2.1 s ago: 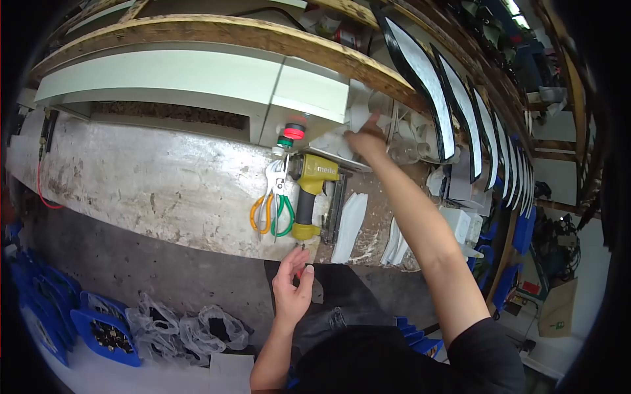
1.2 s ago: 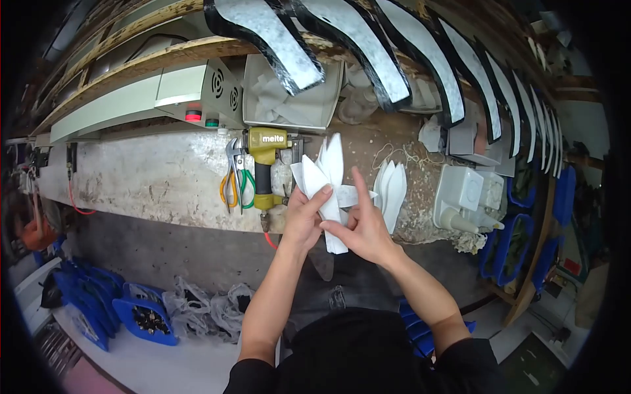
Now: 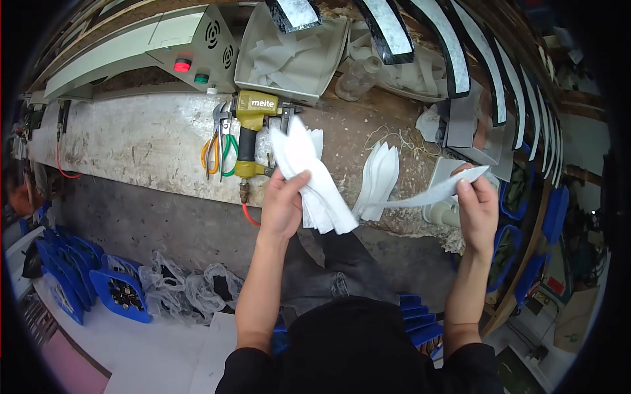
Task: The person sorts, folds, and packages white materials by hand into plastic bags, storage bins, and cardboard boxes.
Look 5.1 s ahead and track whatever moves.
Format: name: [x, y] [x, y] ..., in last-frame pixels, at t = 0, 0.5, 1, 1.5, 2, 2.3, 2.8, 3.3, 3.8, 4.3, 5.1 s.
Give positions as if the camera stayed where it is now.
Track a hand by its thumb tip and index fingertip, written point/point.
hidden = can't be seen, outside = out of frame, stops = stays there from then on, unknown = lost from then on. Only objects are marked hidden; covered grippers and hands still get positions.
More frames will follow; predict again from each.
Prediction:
bunch of white fabric pieces: [311, 179] [348, 199] [373, 210] [351, 200] [342, 190] [342, 185] [336, 191] [325, 172] [316, 160] hidden hidden
thin stack of white fabric pieces: hidden hidden [342, 196] [341, 179] [293, 189] [295, 190] [312, 186] [289, 181] [325, 193] [321, 173] [296, 154]
left hand: [304, 180]/[308, 162] [341, 209]/[348, 183] [344, 211]/[349, 184] [332, 217]/[342, 185] [297, 202]/[293, 181] [300, 207]/[296, 184] [313, 197]/[311, 178] [291, 192]/[290, 173] [318, 205]/[334, 199] [312, 204]/[328, 205] [247, 211]/[259, 204]
right hand: [452, 181]/[447, 174] [359, 191]/[361, 180] [373, 199]/[372, 185] [360, 200]/[356, 183] [350, 174]/[346, 171] [341, 171]/[338, 170] [343, 172]/[341, 173] [338, 174]/[342, 164] [332, 171]/[325, 153] [328, 162]/[331, 150] [278, 47]/[270, 31]

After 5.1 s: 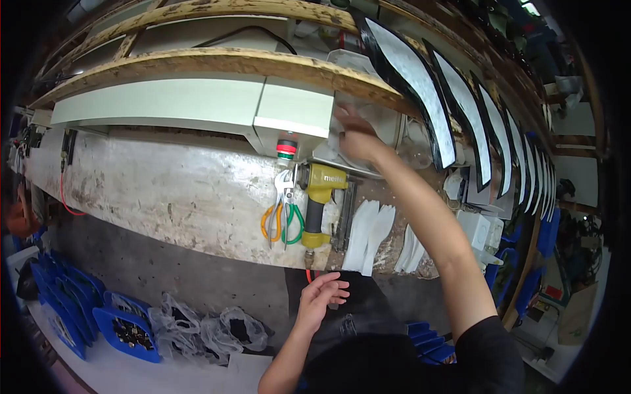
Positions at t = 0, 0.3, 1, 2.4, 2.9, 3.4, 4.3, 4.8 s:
white leaf-shaped fabric piece: hidden hidden [367, 195] hidden [430, 238] stops
small bunch of white fabric pieces: hidden hidden hidden hidden hidden [404, 235] [385, 250] [370, 215]
left hand: [334, 284]/[339, 275] [323, 262]/[327, 248] [356, 232]/[353, 212] [388, 246]/[380, 223] [353, 256]/[349, 238] [402, 249]/[405, 229] [384, 266]/[385, 263] [383, 241]/[374, 218]
right hand: [348, 127]/[340, 108] [365, 138]/[355, 129] [398, 233]/[395, 221] [359, 145]/[352, 131] [346, 138]/[341, 133] [407, 263]/[398, 262] [390, 243]/[387, 235] [377, 219]/[375, 208]

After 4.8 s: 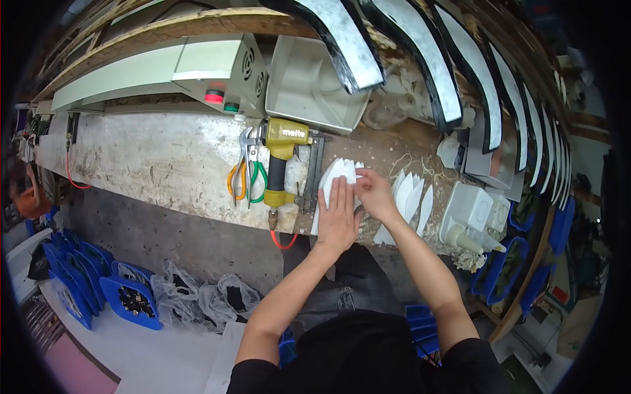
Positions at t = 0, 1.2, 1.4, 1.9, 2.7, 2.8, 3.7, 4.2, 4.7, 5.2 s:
stack of white fabric pieces: hidden [248, 190] [258, 186] [400, 240] [416, 243] [414, 243] [437, 236] [440, 231] [421, 204] [421, 204]
white leaf-shaped fabric piece: hidden hidden [319, 125] [417, 225] hidden hidden hidden hidden hidden hidden
white leaf-shaped fabric piece: hidden hidden hidden hidden hidden hidden [410, 259] [420, 257] [405, 224] [415, 235]
left hand: [360, 209]/[348, 181] [250, 182]/[266, 173] [257, 195]/[273, 165] [384, 267]/[400, 217] [400, 262]/[409, 228] [397, 259]/[404, 231] [432, 236]/[431, 237] [437, 226]/[435, 225] [417, 211]/[415, 217] [417, 222]/[419, 220]
right hand: [353, 182]/[353, 171] [344, 73]/[354, 80] [317, 154]/[316, 145] [411, 254]/[420, 235] [412, 254]/[412, 239] [410, 253]/[409, 242] [437, 253]/[439, 237] [439, 256]/[444, 243] [426, 228]/[428, 222] [430, 224]/[436, 219]

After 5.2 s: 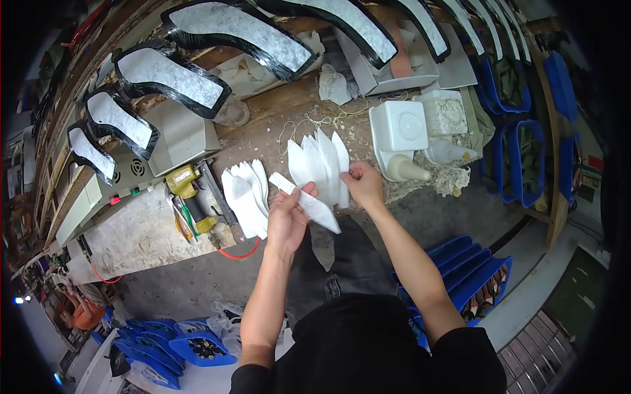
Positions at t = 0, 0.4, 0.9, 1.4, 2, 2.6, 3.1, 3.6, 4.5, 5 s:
white leaf-shaped fabric piece: [307, 203] [322, 186] [288, 208] [298, 196] [318, 176] [309, 183] [296, 157] hidden hidden hidden
bunch of white fabric pieces: hidden hidden hidden hidden hidden hidden hidden hidden [151, 163] [227, 223]
white leaf-shaped fabric piece: hidden hidden hidden hidden hidden hidden hidden hidden [146, 163] [230, 244]
left hand: [294, 191]/[297, 188] [305, 174]/[311, 167] [267, 206]/[266, 198] [279, 207]/[275, 200] [268, 200]/[261, 192] [303, 189]/[291, 177] [323, 180]/[296, 157] [214, 257]/[200, 241] [152, 235]/[150, 220] [218, 231]/[228, 221]
right hand: [345, 175]/[353, 165] [345, 172]/[351, 164] [330, 170]/[331, 163] [321, 201]/[316, 187] [321, 166]/[319, 162] [307, 168]/[305, 155] [268, 150]/[265, 132] [170, 66]/[174, 54] [147, 181]/[164, 170] [255, 225]/[257, 216]

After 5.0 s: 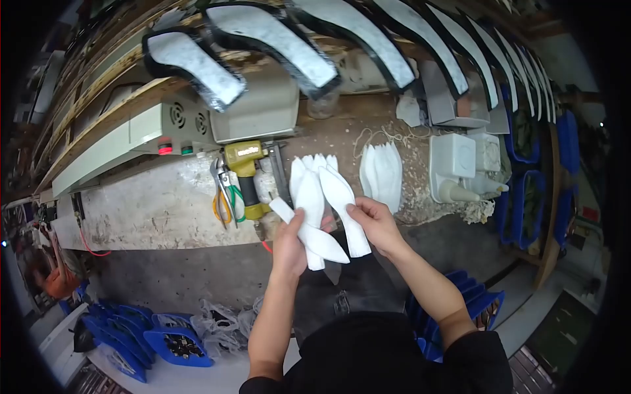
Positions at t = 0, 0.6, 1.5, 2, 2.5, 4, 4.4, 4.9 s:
white cardboard box: [256, 106] [256, 106] [256, 106] [256, 106] [256, 106] [469, 298] [474, 279] [514, 229]
bunch of white fabric pieces: [311, 212] [334, 214] [317, 186] [308, 172] [308, 172] hidden hidden hidden
white leaf-shaped fabric piece: [343, 207] [387, 179] [370, 177] [370, 177] hidden hidden hidden hidden
white leaf-shaped fabric piece: [312, 234] [338, 236] [278, 239] [306, 213] hidden hidden hidden hidden
left hand: [304, 217]/[310, 210] [333, 221]/[333, 209] [258, 239]/[261, 227] [299, 243]/[308, 237] [337, 206]/[312, 182] [471, 268]/[470, 246] [506, 243]/[500, 232] [530, 196]/[528, 187]
right hand: [345, 218]/[344, 210] [389, 185]/[394, 174] [322, 183]/[323, 174] [309, 206]/[303, 201] [283, 147]/[279, 135] [459, 336]/[462, 327] [471, 309]/[473, 300] [522, 263]/[520, 255]

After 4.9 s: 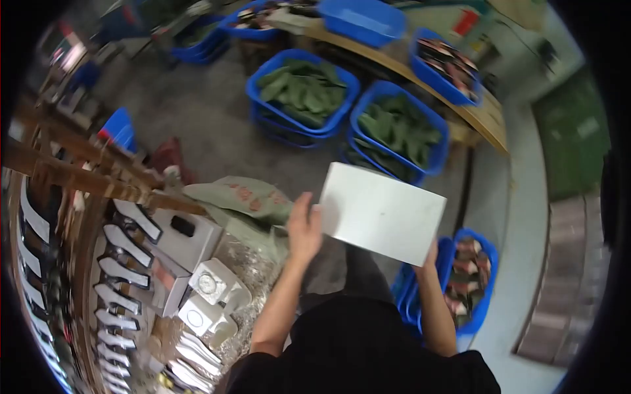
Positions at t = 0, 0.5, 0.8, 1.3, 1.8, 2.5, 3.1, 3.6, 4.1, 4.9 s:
white cardboard box: [381, 213] [286, 68] [217, 73] [142, 60] [93, 77] [40, 147] [26, 216] [28, 287] hidden hidden
left hand: [316, 209]/[308, 195] [252, 111]/[251, 114] [198, 87]/[204, 95] [130, 64]/[129, 73] [85, 78]/[85, 83] [37, 143]/[39, 149] [23, 219]/[27, 222] unknown
right hand: [434, 231]/[423, 223] [321, 70]/[328, 71] [238, 73]/[237, 67] [180, 33]/[180, 35] [102, 58]/[100, 63] [48, 119]/[48, 123] [23, 202]/[24, 204] unknown

